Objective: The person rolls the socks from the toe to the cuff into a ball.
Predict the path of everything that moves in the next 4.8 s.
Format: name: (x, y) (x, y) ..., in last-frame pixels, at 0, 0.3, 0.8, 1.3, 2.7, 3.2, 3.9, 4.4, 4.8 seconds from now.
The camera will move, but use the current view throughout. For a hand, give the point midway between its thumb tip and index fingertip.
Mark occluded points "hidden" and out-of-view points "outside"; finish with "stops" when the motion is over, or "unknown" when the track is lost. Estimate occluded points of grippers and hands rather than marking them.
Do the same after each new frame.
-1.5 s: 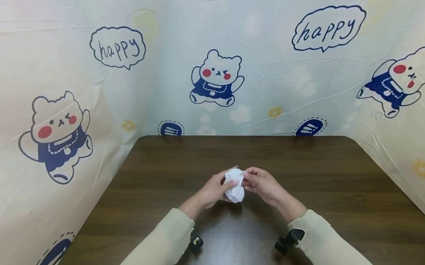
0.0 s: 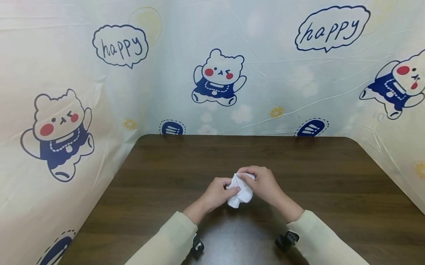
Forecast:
white sock bundle: (240, 190) (242, 192) (243, 191) (241, 189) (236, 179) (234, 176) (231, 172) (235, 173) (235, 172)
left hand: (233, 190) (235, 196) (236, 194) (236, 186) (230, 175) (227, 170) stops
right hand: (232, 175) (234, 176) (234, 177) (237, 179) (239, 189) (234, 195) (236, 185) (233, 188) (234, 183)

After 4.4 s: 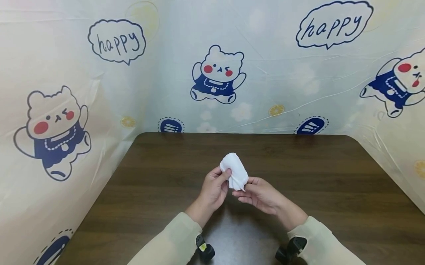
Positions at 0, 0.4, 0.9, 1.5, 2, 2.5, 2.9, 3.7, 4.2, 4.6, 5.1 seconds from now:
white sock bundle: (234, 172) (235, 171) (235, 175) (233, 178) (233, 178) (237, 176) (238, 175) (238, 171) (239, 170) (239, 170) (242, 167)
right hand: (232, 187) (234, 182) (235, 185) (230, 181) (229, 181) (232, 179) (234, 179) (240, 171) (239, 173) (239, 174) (241, 170)

